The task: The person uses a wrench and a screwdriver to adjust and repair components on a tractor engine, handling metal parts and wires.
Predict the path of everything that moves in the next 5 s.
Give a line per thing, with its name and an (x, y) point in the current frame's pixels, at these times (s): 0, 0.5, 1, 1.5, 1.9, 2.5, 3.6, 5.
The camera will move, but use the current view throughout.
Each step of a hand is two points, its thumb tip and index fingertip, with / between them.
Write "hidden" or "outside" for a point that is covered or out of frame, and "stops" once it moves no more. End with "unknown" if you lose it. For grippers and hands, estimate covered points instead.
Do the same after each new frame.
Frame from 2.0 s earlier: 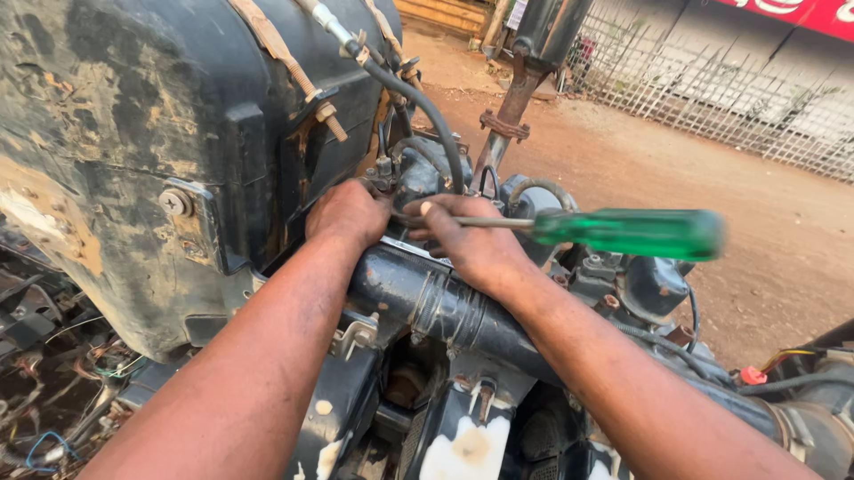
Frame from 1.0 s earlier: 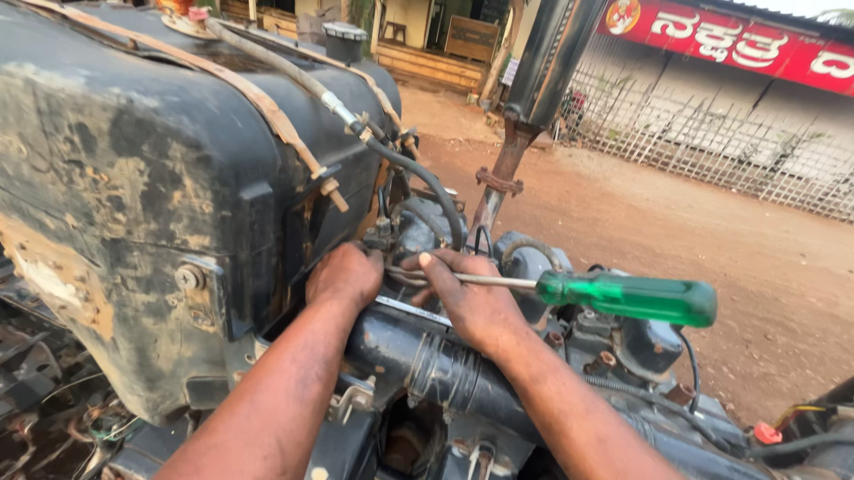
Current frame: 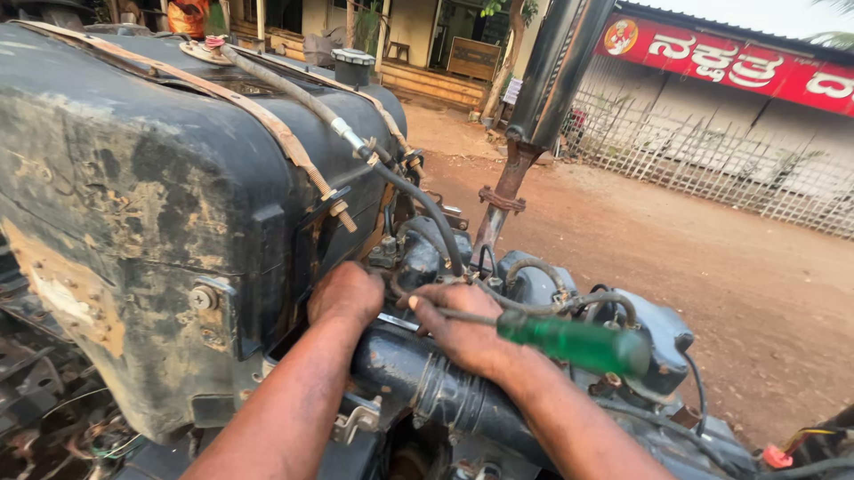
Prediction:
green-handled screwdriver: (526, 329) (526, 317) (537, 309) (502, 311) (442, 349) (452, 323) (493, 307) (504, 283)
left hand: (376, 270)/(363, 279) (378, 276)/(363, 284) (394, 265)/(362, 271) (400, 273)/(367, 276) (395, 278)/(368, 276) (386, 285)/(370, 276) (395, 274)/(371, 276) (396, 280)/(369, 277)
right hand: (411, 303)/(409, 296) (422, 295)/(422, 301) (414, 297)/(417, 313) (404, 297)/(404, 296) (392, 321)/(393, 298) (394, 301)/(393, 284) (400, 290)/(404, 292) (398, 290)/(406, 306)

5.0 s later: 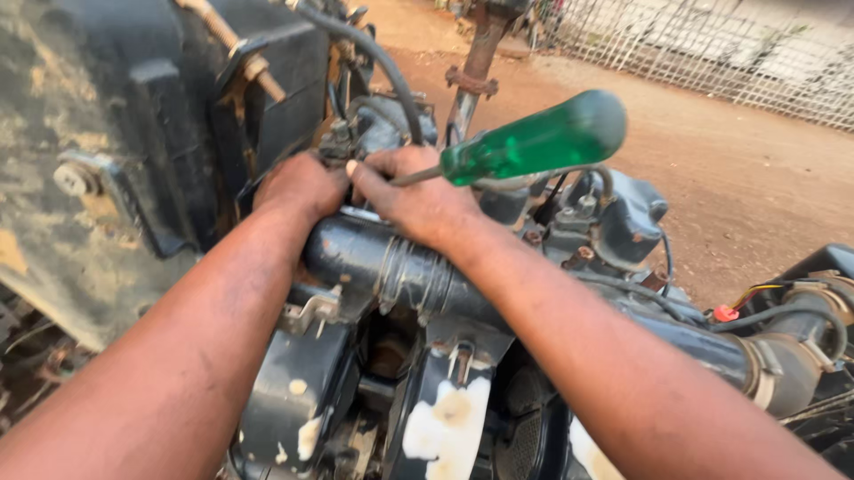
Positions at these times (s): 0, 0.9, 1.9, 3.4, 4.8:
green-handled screwdriver: (470, 161) (500, 206) (503, 182) (443, 198) (531, 142)
left hand: (353, 173)/(324, 175) (355, 168)/(331, 177) (353, 170)/(339, 173) (348, 182)/(335, 167) (363, 170)/(361, 192)
right hand: (351, 176)/(364, 197) (356, 185)/(369, 201) (363, 182)/(371, 179) (345, 180)/(348, 176) (425, 139)/(429, 183)

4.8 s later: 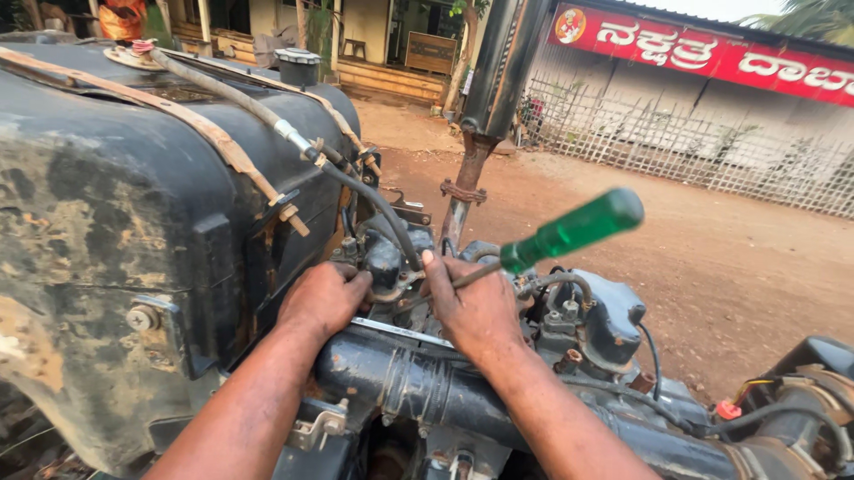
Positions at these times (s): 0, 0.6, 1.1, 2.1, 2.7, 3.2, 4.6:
green-handled screwdriver: (518, 257) (534, 260) (564, 279) (524, 272) (524, 286) (537, 283) (526, 291)
left hand: (372, 276)/(369, 294) (377, 286)/(375, 305) (370, 280)/(360, 285) (358, 274)/(350, 284) (366, 266)/(364, 290) (372, 274)/(371, 293) (360, 268)/(356, 282)
right hand: (427, 258)/(430, 291) (426, 264)/(426, 297) (444, 249)/(428, 279) (415, 264)/(415, 276) (425, 273)/(427, 274) (424, 275)/(422, 278) (417, 274)/(420, 276)

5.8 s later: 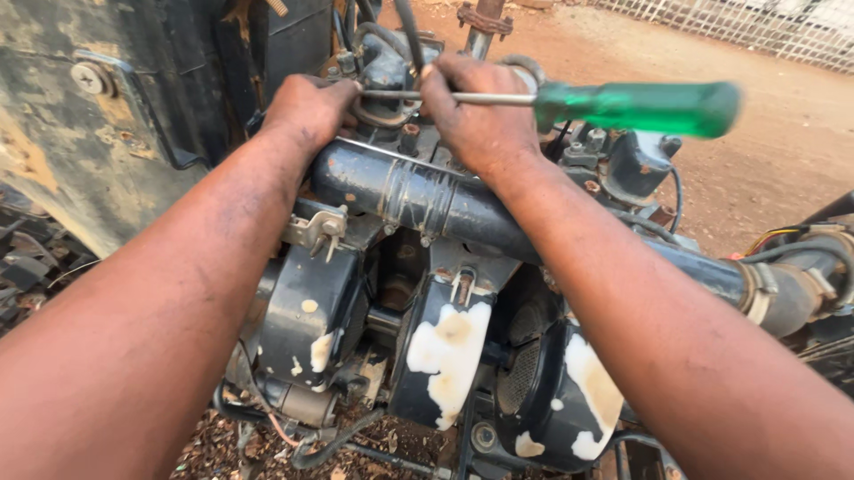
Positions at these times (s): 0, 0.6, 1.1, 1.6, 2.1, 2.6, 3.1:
green-handled screwdriver: (555, 103) (558, 91) (555, 77) (549, 86) (565, 66) (570, 63) (579, 46)
right hand: (435, 65)/(434, 86) (405, 68)/(415, 77) (422, 46)/(417, 94) (416, 53)/(415, 100) (431, 49)/(420, 99) (432, 53)/(423, 97) (450, 34)/(448, 89)

